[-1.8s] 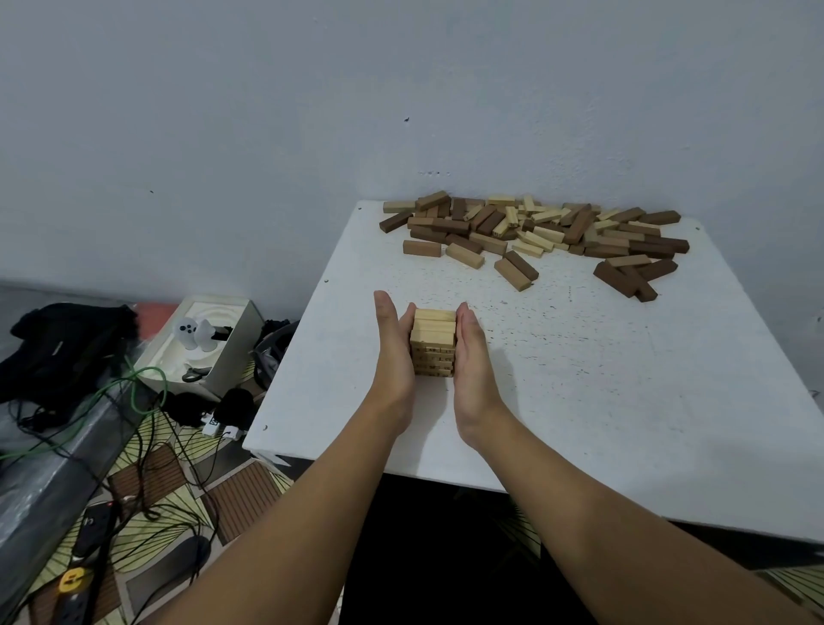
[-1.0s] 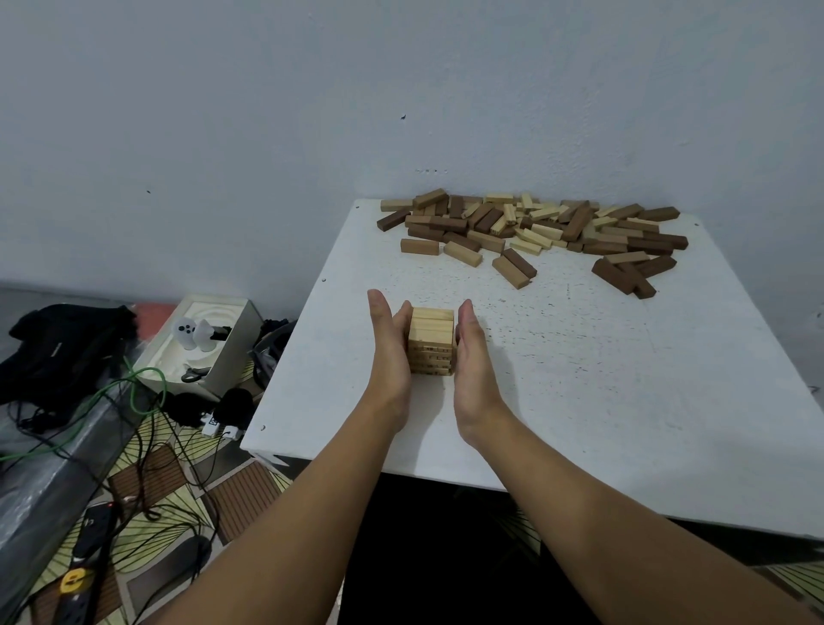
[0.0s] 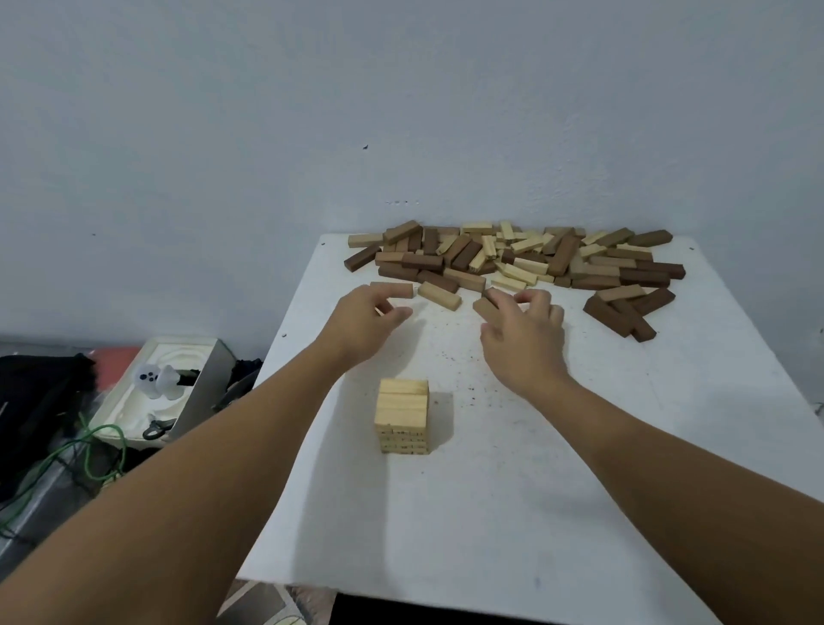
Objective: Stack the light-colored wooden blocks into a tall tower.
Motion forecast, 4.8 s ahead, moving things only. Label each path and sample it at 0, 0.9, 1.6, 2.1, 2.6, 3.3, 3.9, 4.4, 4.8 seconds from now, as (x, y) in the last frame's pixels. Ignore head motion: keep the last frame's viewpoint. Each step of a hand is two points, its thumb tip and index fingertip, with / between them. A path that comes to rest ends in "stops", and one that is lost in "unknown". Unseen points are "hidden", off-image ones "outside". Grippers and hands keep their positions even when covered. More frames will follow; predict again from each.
row of three light wooden blocks: (516, 274) (516, 274) (524, 293) (512, 303) (506, 306) (529, 331) (553, 389) (564, 448) (563, 443)
left hand: (409, 303)/(414, 290) (428, 308)/(447, 284) (516, 292)/(520, 285) (492, 295)/(498, 287) (495, 302)/(491, 286) (531, 345)/(513, 318) (554, 404)/(542, 382) (582, 488)/(558, 425) (576, 487)/(559, 424)
right hand: (490, 323)/(490, 295) (523, 300)/(532, 271) (546, 303)/(544, 259) (548, 298)/(538, 269) (534, 297)/(532, 300) (538, 315)/(533, 316) (554, 376)/(577, 382) (574, 439)/(596, 445) (588, 446)/(582, 416)

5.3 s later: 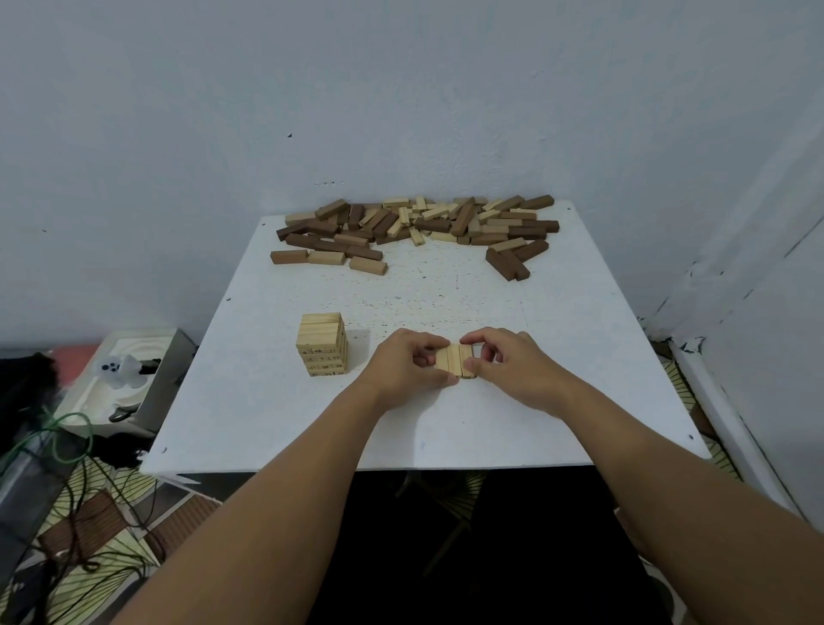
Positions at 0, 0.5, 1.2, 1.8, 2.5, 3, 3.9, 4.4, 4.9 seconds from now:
row of three light wooden blocks: (455, 360) (454, 360) (457, 362) (457, 361) (458, 353) (386, 304) (317, 320) stops
left hand: (456, 379)/(449, 344) (452, 386)/(441, 334) (455, 383)/(458, 353) (454, 383)/(454, 347) (461, 374)/(459, 336) (386, 326)/(386, 278) (310, 336)/(316, 298) (310, 343)/(316, 296) (304, 347)/(310, 305)
right hand: (468, 358)/(461, 341) (467, 368)/(464, 333) (463, 379)/(461, 344) (464, 380)/(460, 342) (466, 372)/(460, 335) (393, 326)/(391, 281) (321, 336)/(324, 299) (321, 342)/(323, 301) (326, 344)/(329, 303)

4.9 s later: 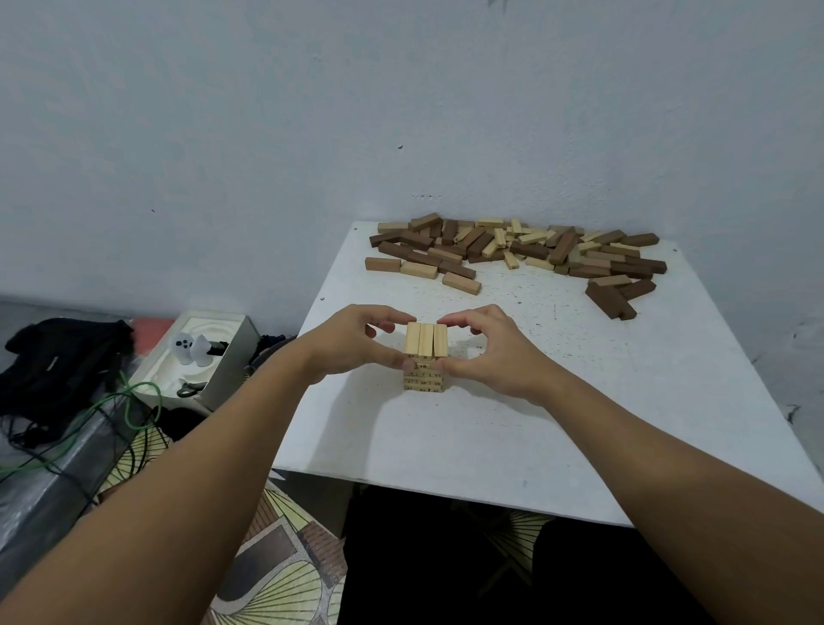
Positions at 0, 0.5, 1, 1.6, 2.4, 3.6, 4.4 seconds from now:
left hand: (412, 362)/(417, 319) (412, 362)/(417, 320) (418, 359)/(422, 323) (421, 360)/(424, 326) (418, 361)/(423, 322) (402, 331)/(406, 283) (525, 298)/(516, 277)
right hand: (435, 362)/(438, 320) (432, 362)/(438, 319) (433, 360)/(435, 320) (432, 359)/(433, 321) (434, 359)/(438, 318) (496, 311)/(478, 314) (584, 331)/(575, 310)

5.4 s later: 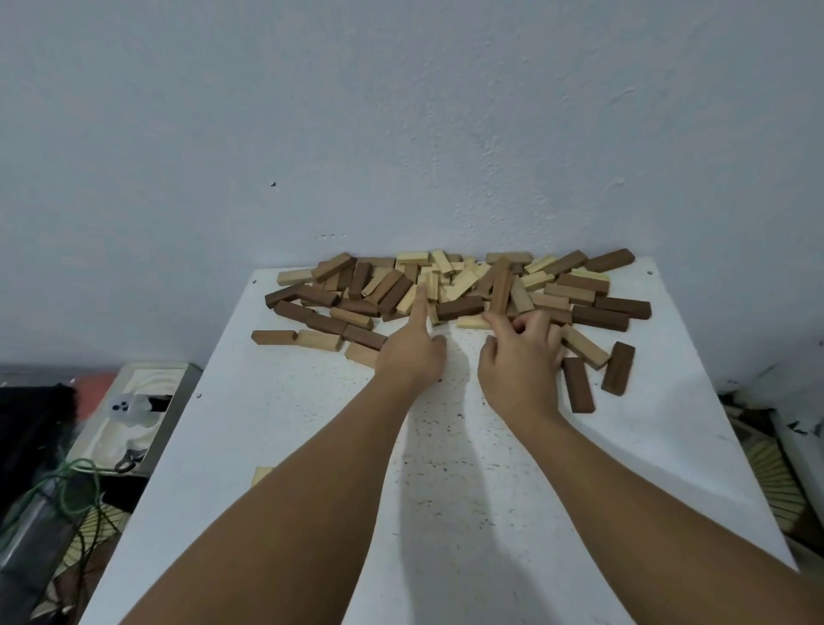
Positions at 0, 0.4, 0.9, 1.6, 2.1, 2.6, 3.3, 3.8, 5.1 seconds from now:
row of three light wooden blocks: (433, 296) (440, 307) (439, 317) (446, 325) (467, 385) (479, 477) (467, 542) (468, 544) (462, 560)
left hand: (439, 334)/(420, 282) (443, 336)/(428, 290) (442, 342)/(442, 310) (430, 351)/(451, 342) (458, 399)/(461, 391) (477, 500)/(482, 481) (454, 571)/(443, 520) (482, 607)/(452, 519) (442, 611)/(440, 531)
right hand: (495, 343)/(488, 320) (479, 342)/(492, 333) (494, 336)/(487, 312) (490, 349)/(495, 343) (495, 393)/(499, 379) (503, 470)/(502, 455) (497, 541)/(495, 519) (485, 544)/(490, 512) (484, 590)/(483, 515)

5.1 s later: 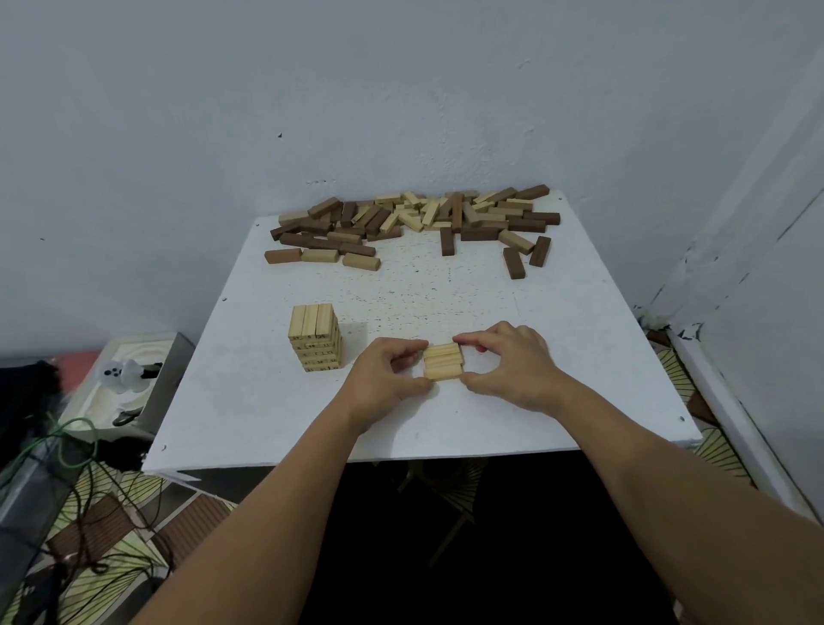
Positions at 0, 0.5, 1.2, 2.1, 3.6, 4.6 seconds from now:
row of three light wooden blocks: (443, 361) (443, 361) (442, 361) (441, 360) (441, 349) (307, 303)
left hand: (432, 386)/(427, 344) (431, 387)/(414, 376) (429, 386)/(418, 377) (433, 384)/(418, 357) (434, 368)/(429, 333) (297, 322)/(296, 282)
right hand: (459, 370)/(455, 331) (459, 376)/(470, 356) (458, 376)/(466, 358) (458, 374)/(463, 337) (458, 367)/(452, 333) (322, 321)/(320, 282)

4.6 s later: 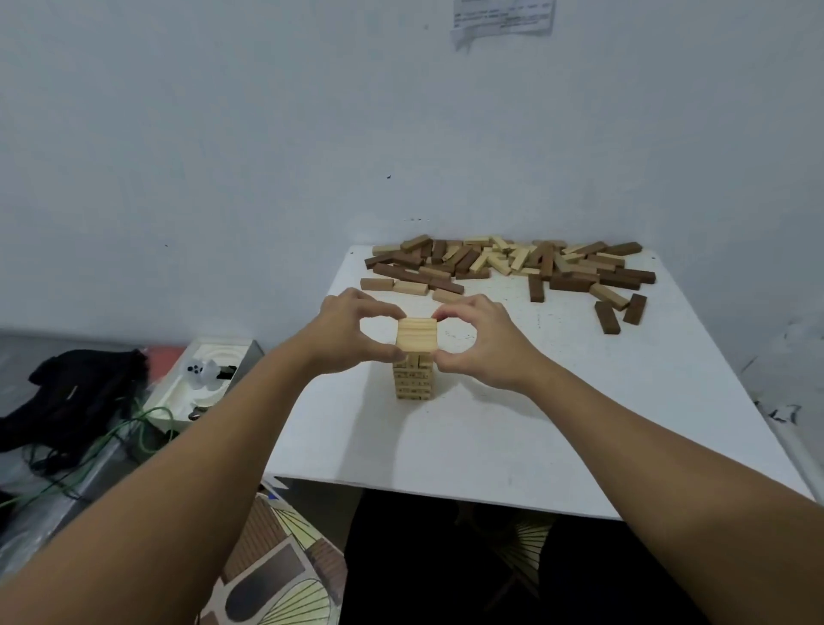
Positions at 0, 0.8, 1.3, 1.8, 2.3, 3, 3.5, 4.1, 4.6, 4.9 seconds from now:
left hand: (408, 353)/(408, 314) (402, 363)/(405, 326) (397, 368)/(401, 324) (398, 368)/(400, 331) (398, 368)/(401, 332) (349, 314)/(379, 331) (353, 321)/(413, 331) (361, 326)/(429, 333) stops
right hand: (430, 354)/(430, 317) (425, 362)/(429, 330) (426, 362)/(430, 327) (426, 364)/(429, 328) (423, 363)/(426, 324) (457, 329)/(449, 323) (450, 334)/(410, 338) (447, 336)/(407, 343) stops

